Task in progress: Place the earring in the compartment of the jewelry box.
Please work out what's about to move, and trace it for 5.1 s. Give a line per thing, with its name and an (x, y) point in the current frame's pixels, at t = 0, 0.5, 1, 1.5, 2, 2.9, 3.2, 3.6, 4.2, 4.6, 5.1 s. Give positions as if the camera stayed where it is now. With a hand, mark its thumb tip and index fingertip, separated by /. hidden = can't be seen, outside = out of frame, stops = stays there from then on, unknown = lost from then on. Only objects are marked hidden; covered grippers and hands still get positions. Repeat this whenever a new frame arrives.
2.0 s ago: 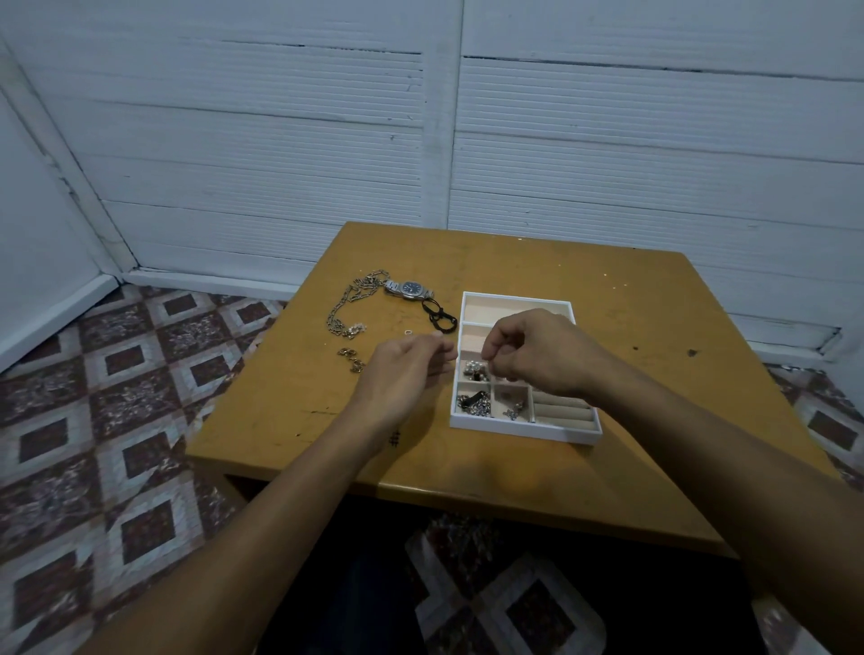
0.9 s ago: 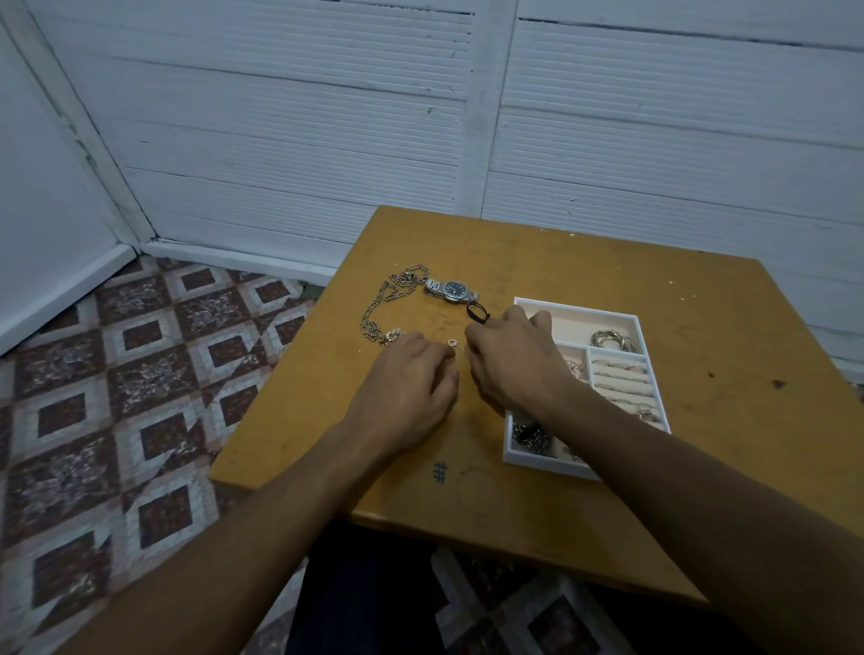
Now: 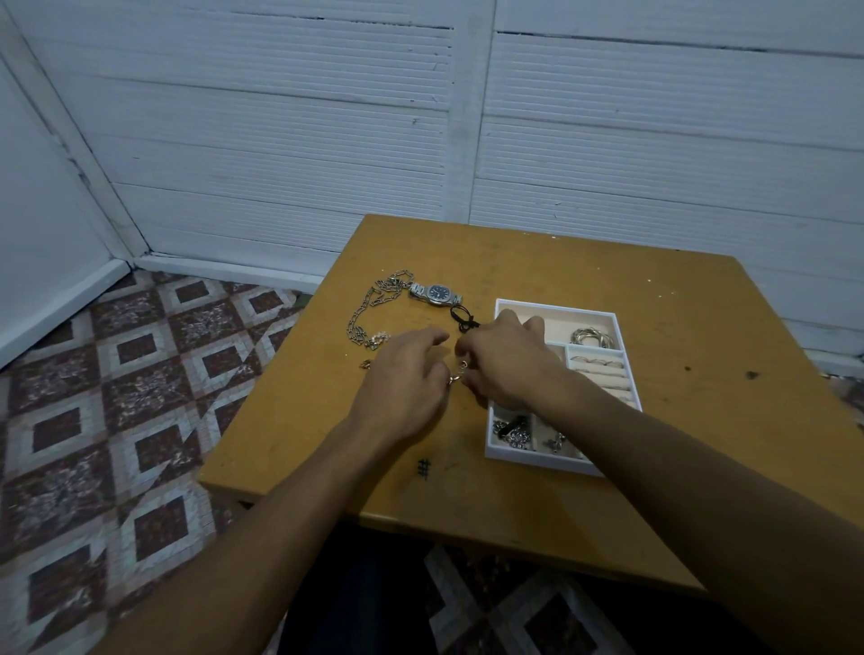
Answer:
heart dangle earring with black stone: (458, 373) (458, 357) (480, 333) (491, 347) (504, 355) (538, 368) (553, 380) (551, 394) stops
left hand: (438, 354)/(442, 324) (437, 363)/(435, 343) (459, 336)/(468, 323) (464, 321)/(495, 333) (479, 324)/(508, 340) (524, 331)/(544, 354) (544, 334)/(558, 361) (542, 338)/(556, 363) (458, 343)/(474, 358) (370, 370)/(376, 360) (370, 405)/(367, 375)
right hand: (464, 361)/(459, 355) (463, 350)/(468, 355) (489, 334)/(490, 335) (493, 323)/(495, 325) (511, 328)/(510, 330) (563, 352)/(561, 355) (576, 364)/(574, 370) (575, 377)/(573, 385) (534, 386)/(531, 377) (437, 405)/(430, 352) (396, 393)/(400, 388)

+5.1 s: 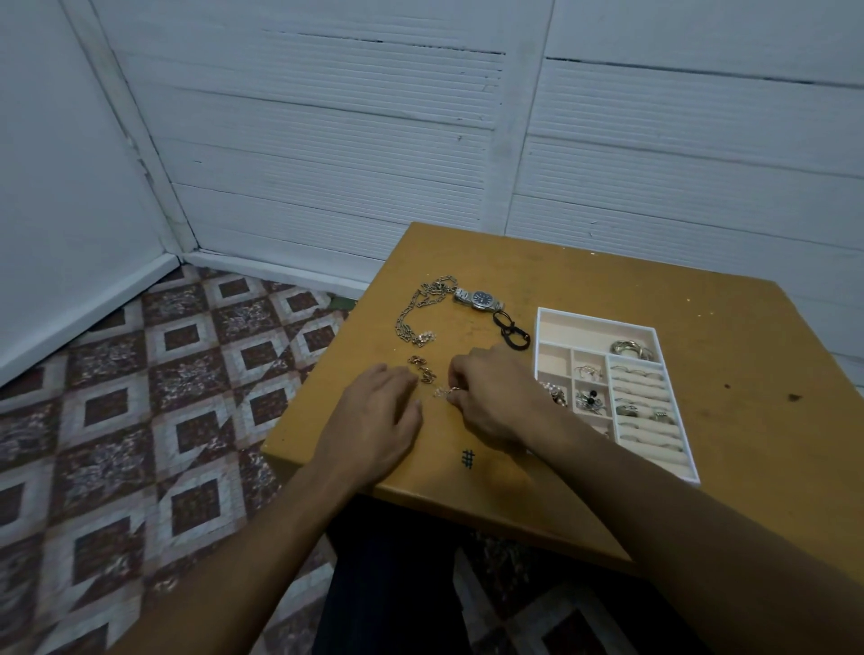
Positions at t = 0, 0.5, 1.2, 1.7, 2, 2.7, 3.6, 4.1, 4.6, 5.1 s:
pale gold dangle earring: (443, 393) (453, 395) (469, 385) (491, 362) (505, 363) (545, 368) (598, 382) (597, 395) stops
left hand: (419, 396)/(416, 369) (432, 380)/(431, 358) (439, 339)/(459, 341) (468, 336)/(500, 348) (479, 337)/(510, 354) (529, 334)/(554, 362) (584, 340)/(593, 370) (572, 343)/(587, 369) (477, 349)/(488, 359) (417, 389)/(412, 357)
right hand: (443, 387)/(447, 382) (463, 376)/(459, 381) (478, 356)/(465, 359) (506, 344)/(490, 347) (520, 342)/(505, 343) (565, 346)/(554, 347) (611, 366)/(601, 365) (603, 373)/(599, 372) (524, 378)/(521, 372) (439, 380)/(446, 368)

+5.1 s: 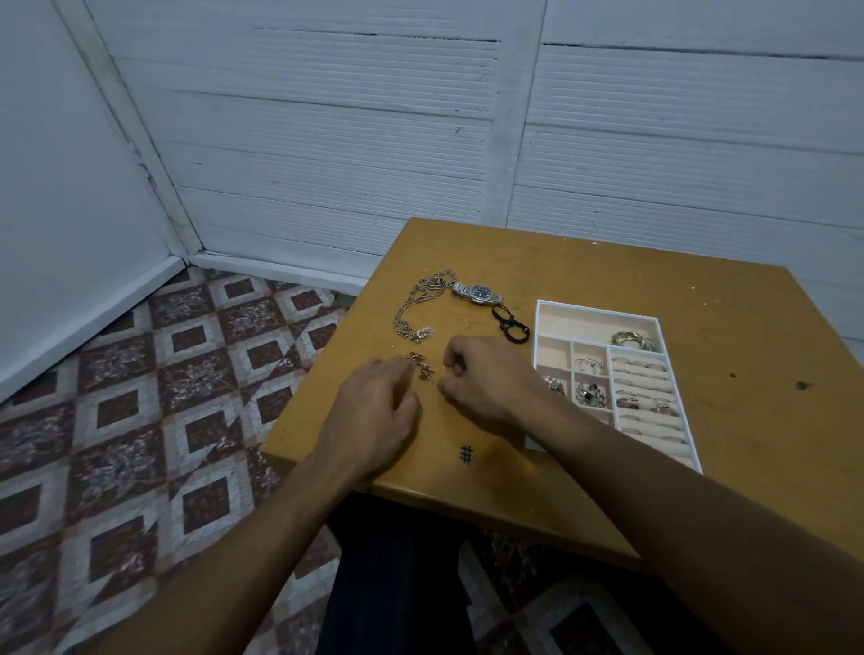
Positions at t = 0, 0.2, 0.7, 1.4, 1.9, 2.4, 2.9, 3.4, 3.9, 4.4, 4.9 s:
short gold chain piece: (421, 365) (421, 365) (418, 362) (436, 368) (483, 354) (536, 376) (558, 387) (547, 394) (540, 404) (549, 408) hidden
left hand: (414, 385)/(409, 353) (415, 391)/(405, 357) (414, 394)/(407, 365) (403, 316)/(436, 327) (456, 318)/(506, 340) (520, 348)/(567, 368) (533, 354)/(571, 365) (524, 353)/(554, 363) (530, 352)/(551, 359) (539, 352)/(554, 353) (502, 353)/(513, 352)
right hand: (436, 376)/(443, 364) (417, 373)/(432, 362) (424, 367)/(427, 365) (439, 344)/(432, 339) (492, 311)/(483, 308) (549, 325)/(538, 321) (581, 387)/(565, 377) (567, 405)/(555, 386) (553, 398)/(552, 386) (557, 411)/(562, 398) (534, 401)/(534, 385)

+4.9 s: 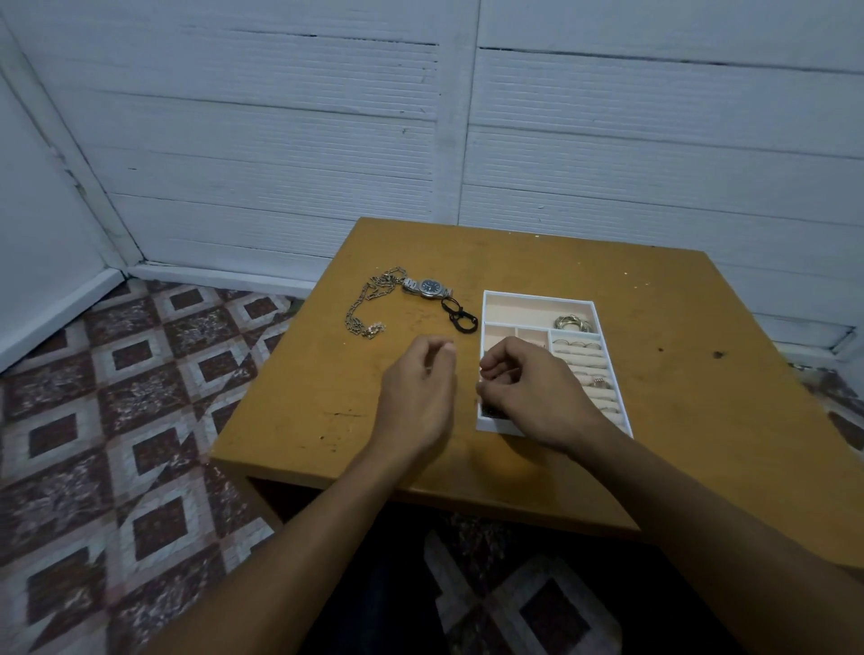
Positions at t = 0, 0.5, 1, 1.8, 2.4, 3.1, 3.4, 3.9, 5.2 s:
small shiny rose-gold earring: (374, 328) (374, 328) (374, 328) (385, 333) (392, 340) (468, 335) (484, 331) (503, 339) (518, 363)
left hand: (448, 341)/(459, 339) (382, 365)/(378, 347) (378, 368)/(367, 340) (366, 341)/(366, 321) (371, 321)/(393, 325) (441, 319)/(468, 329) (454, 316)/(483, 327) (476, 324)/(502, 339) (489, 330)/(510, 346)
right hand: (480, 384)/(480, 369) (407, 362)/(401, 337) (374, 324)/(372, 307) (391, 328)/(389, 329) (399, 334)/(393, 334) (470, 316)/(469, 315) (481, 311)/(480, 310) (502, 318)/(503, 316) (523, 349)/(517, 345)

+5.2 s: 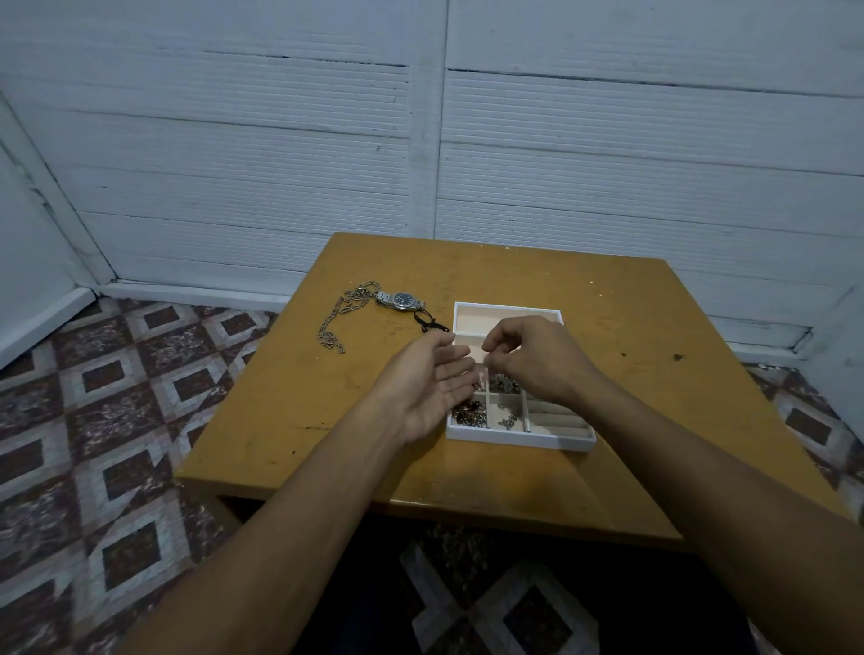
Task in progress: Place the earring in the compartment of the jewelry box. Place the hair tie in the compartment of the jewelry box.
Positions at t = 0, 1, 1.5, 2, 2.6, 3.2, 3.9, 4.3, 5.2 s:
black hair tie: (429, 321) (429, 321) (422, 315) (456, 299) (467, 332) (463, 340) (463, 343) (464, 346) (460, 349)
left hand: (456, 341)/(476, 355) (430, 372)/(429, 350) (435, 383)/(435, 357) (454, 358)/(456, 345) (452, 359)/(449, 335) stops
right hand: (489, 358)/(483, 353) (431, 328)/(438, 307) (434, 321)/(435, 323) (458, 303)/(462, 311) (471, 339)/(474, 343) (468, 342)/(464, 324) (484, 347)/(466, 352) (469, 342)/(457, 335) (463, 346)/(457, 353)

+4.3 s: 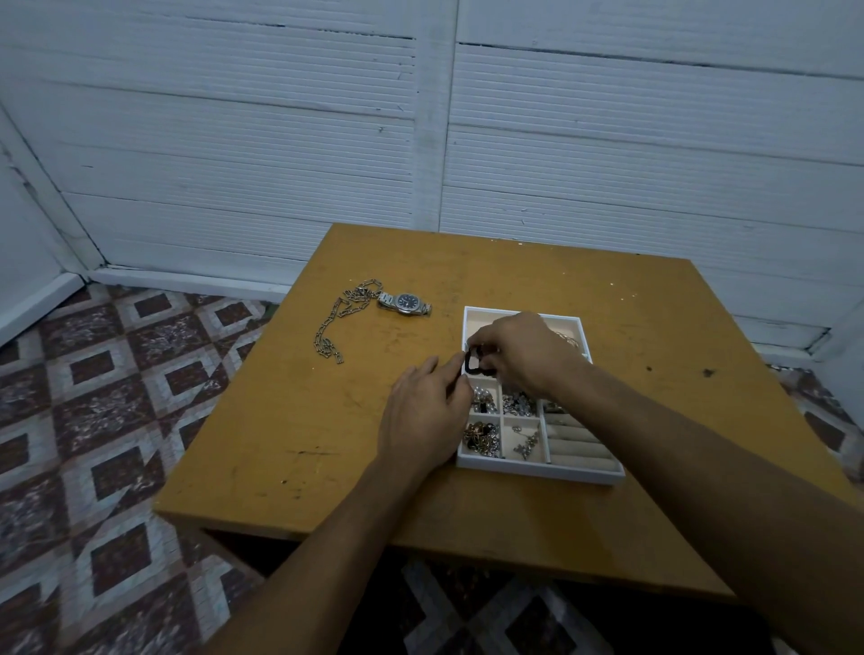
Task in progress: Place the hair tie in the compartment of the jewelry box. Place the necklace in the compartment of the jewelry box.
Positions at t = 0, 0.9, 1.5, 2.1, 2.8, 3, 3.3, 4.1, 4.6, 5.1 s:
long chain-link necklace: (343, 307) (343, 307) (343, 307) (343, 307) (330, 342) (334, 346) (314, 335) (326, 295) (324, 288) (335, 232)
left hand: (461, 374)/(456, 345) (463, 374)/(456, 346) (415, 361)/(421, 344) (309, 352)/(309, 342) (328, 345)/(317, 354) (320, 351)/(315, 360) (290, 339)/(290, 352) (313, 314)/(335, 336) (343, 307)/(348, 329) (240, 263)/(320, 269)
right hand: (480, 353)/(467, 345) (474, 359)/(467, 365) (461, 330)/(443, 332) (343, 323)/(334, 311) (329, 321)/(331, 319) (332, 323)/(336, 317) (318, 310)/(325, 312) (296, 239)/(302, 250) (296, 231)/(303, 241) (336, 196)/(346, 203)

